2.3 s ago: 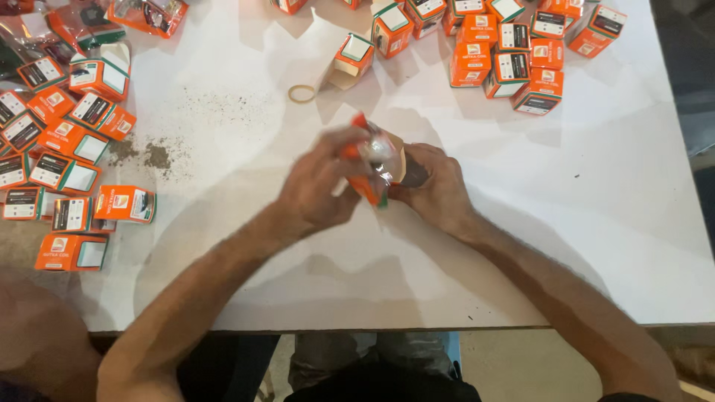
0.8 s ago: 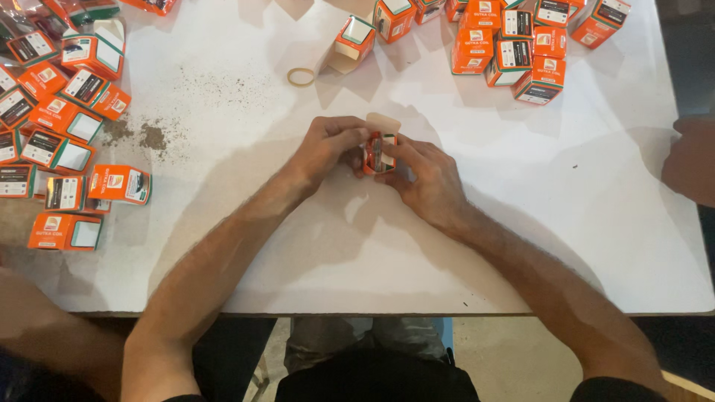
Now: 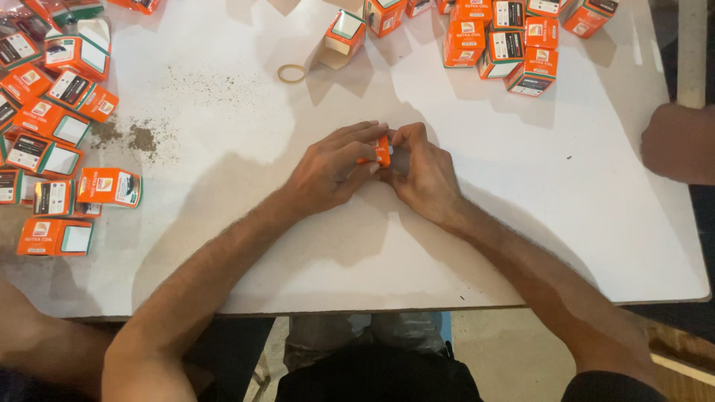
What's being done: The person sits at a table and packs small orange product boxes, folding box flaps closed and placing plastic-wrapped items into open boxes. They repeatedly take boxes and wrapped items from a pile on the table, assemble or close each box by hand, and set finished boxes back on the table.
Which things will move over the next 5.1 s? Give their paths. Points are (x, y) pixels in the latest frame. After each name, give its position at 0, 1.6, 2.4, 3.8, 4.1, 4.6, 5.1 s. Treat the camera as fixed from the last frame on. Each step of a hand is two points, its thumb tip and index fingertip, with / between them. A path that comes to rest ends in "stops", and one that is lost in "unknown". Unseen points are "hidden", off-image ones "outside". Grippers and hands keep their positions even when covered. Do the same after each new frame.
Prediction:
small orange product box: (381, 151) (451, 70) stops
small orange product box: (341, 39) (382, 138) (378, 145) stops
plastic-wrapped part: hidden (223, 36) (378, 134) (387, 145) (373, 148) hidden hidden
left hand: (374, 169)/(373, 156) (222, 45)/(223, 18) (381, 159)/(382, 129) (372, 134)/(363, 106) (355, 125)/(380, 133) (386, 163)/(386, 132) (372, 161)/(375, 148)
right hand: (380, 172)/(400, 139) (361, 163)/(386, 131) (373, 171)/(391, 124) (386, 173)/(394, 119) (385, 172)/(382, 133) (387, 169)/(396, 141) (384, 169)/(398, 143)

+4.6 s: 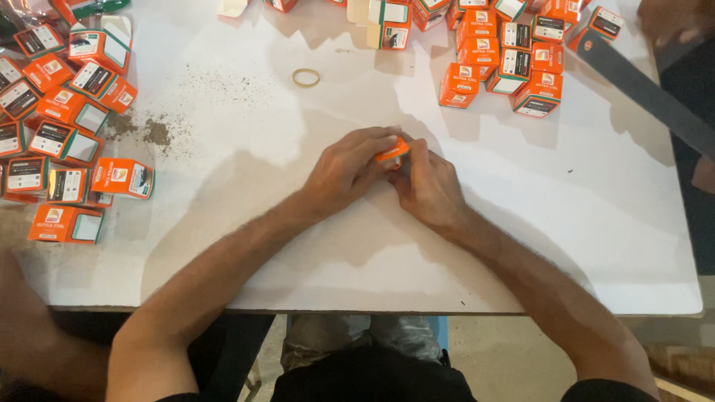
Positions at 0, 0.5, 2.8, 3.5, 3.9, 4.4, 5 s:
small orange product box: (391, 153) (388, 152) (497, 90) stops
small orange product box: (389, 25) (389, 25) (367, 125) (399, 143) (393, 141) (369, 138) (375, 141)
plastic-wrapped part: hidden hidden outside (392, 139) (385, 134) (370, 133) hidden
left hand: (390, 169)/(392, 138) (376, 166)/(380, 153) (217, 11)/(202, 5) (391, 160)/(395, 119) (384, 138)/(385, 120) (365, 130)/(370, 122) (367, 132)/(379, 121)
right hand: (390, 175)/(401, 148) (388, 175)/(403, 150) (378, 154)/(381, 111) (387, 168)/(388, 134) (388, 165)/(386, 119) (382, 167)/(380, 123) (380, 165)/(387, 127)

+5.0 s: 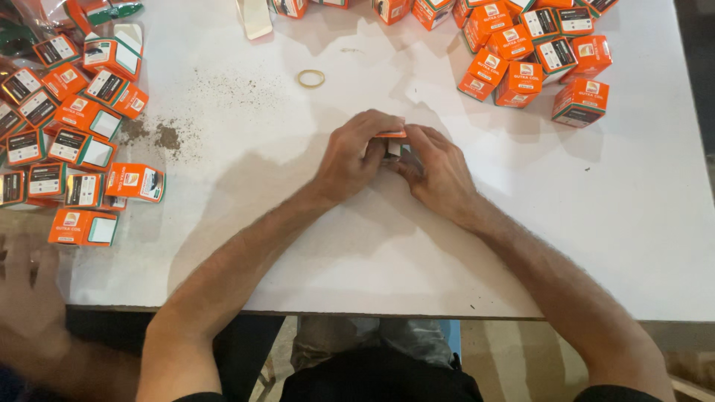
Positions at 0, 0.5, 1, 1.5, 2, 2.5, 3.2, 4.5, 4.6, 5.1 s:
small orange product box: (390, 142) (391, 142) (401, 116) (460, 29) stops
small orange product box: hidden hidden (378, 25) (391, 22) (395, 121) (384, 131) (414, 159) (396, 144) (395, 148) (387, 146)
plastic-wrapped part: hidden hidden hidden hidden hidden hidden (411, 137) (395, 138) (395, 144) (388, 145)
left hand: (381, 133)/(394, 122) (385, 161)/(388, 147) (377, 152)/(377, 133) (416, 44)/outside (303, 77)/(285, 18) unknown
right hand: (395, 167)/(403, 127) (395, 165)/(411, 133) (408, 133)/(403, 119) (420, 121)/(434, 83) (397, 148)/(411, 97) (390, 163)/(398, 115) (390, 168)/(398, 129) (391, 170)/(407, 120) (390, 170)/(401, 124) (390, 172)/(394, 142)

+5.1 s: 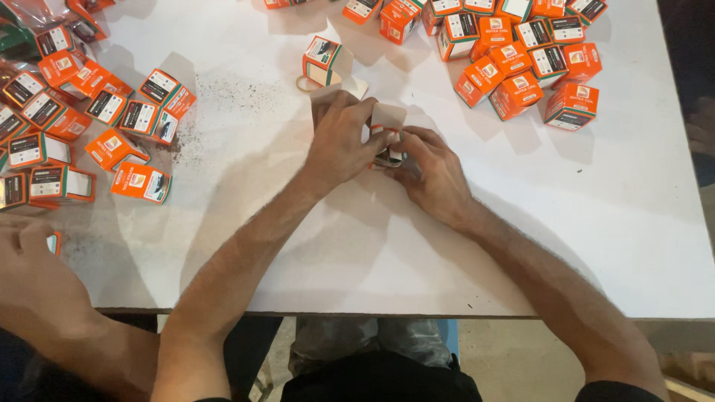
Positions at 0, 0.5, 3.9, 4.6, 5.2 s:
bunch of closed orange boxes: (87, 130) (87, 130) (168, 137) (174, 141) (334, 142)
left hand: (391, 142)/(383, 123) (389, 165)/(393, 145) (156, 51)/(133, 14) (159, 221)/(98, 125) (329, 211)/(287, 114)
right hand: (390, 173)/(394, 143) (392, 170)/(418, 135) (353, 109)/(394, 38) (132, 112)/(110, 79) (321, 128)/(302, 86)

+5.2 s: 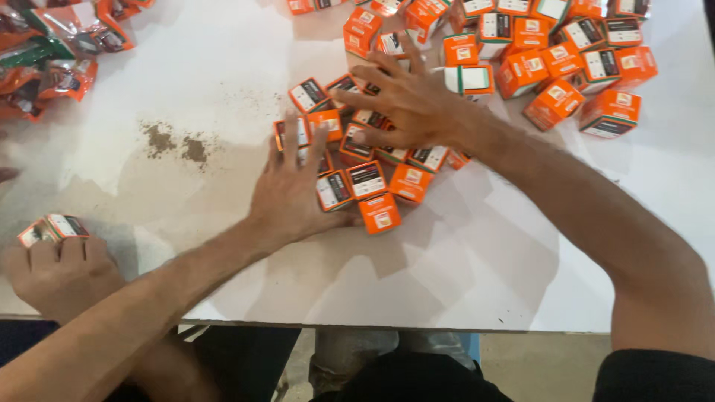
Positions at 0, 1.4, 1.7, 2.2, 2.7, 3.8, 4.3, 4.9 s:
small orange product box: hidden hidden hidden hidden hidden (413, 148) (450, 155) (452, 174)
plastic-wrapped part: hidden hidden hidden hidden hidden (350, 166) (370, 151) (439, 165)
bunch of closed orange boxes: (363, 151) outside outside outside outside outside outside hidden
pair of closed orange boxes: hidden (533, 196) (513, 148) (478, 30) stops
left hand: (358, 221)/(317, 124) (423, 115)/(408, 37) (432, 85)/(387, 17) unknown
right hand: (352, 137)/(332, 94) (621, 136)/(657, 52) (495, 178)/(540, 108) (441, 90)/(476, 29) (436, 108)/(450, 52) (398, 171)/(393, 141) (439, 174)/(473, 117) (433, 188)/(439, 147)

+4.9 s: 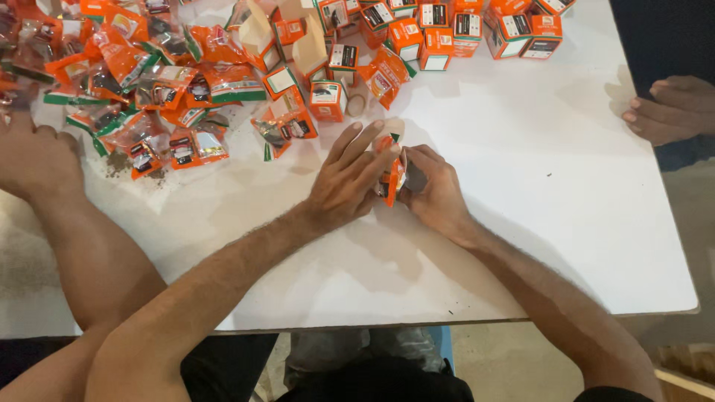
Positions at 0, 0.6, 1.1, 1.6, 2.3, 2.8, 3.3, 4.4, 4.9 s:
small orange product box: (409, 179) (394, 170) (388, 165) (393, 172) (392, 169) hidden hidden hidden hidden
small orange product box: hidden hidden hidden hidden (263, 110) (288, 100) (373, 170) stops
plastic-wrapped part: (284, 126) (284, 126) (284, 126) (284, 126) (284, 126) (294, 124) (302, 122) (379, 168) hidden
left hand: (384, 180)/(394, 154) (386, 161)/(374, 140) (383, 164)/(384, 155) (382, 169)/(393, 149) (388, 197)/(393, 180) (294, 110)/(282, 86) (305, 136)/(304, 100) (373, 166)/(354, 136) (366, 161)/(372, 160)
right hand: (393, 193)/(394, 153) (388, 191)/(392, 152) (396, 193)/(391, 153) (399, 190)/(399, 153) (399, 192)/(399, 182) (363, 200)/(376, 141) (373, 191)/(377, 151) (381, 195)/(383, 154) (386, 192)/(382, 159)

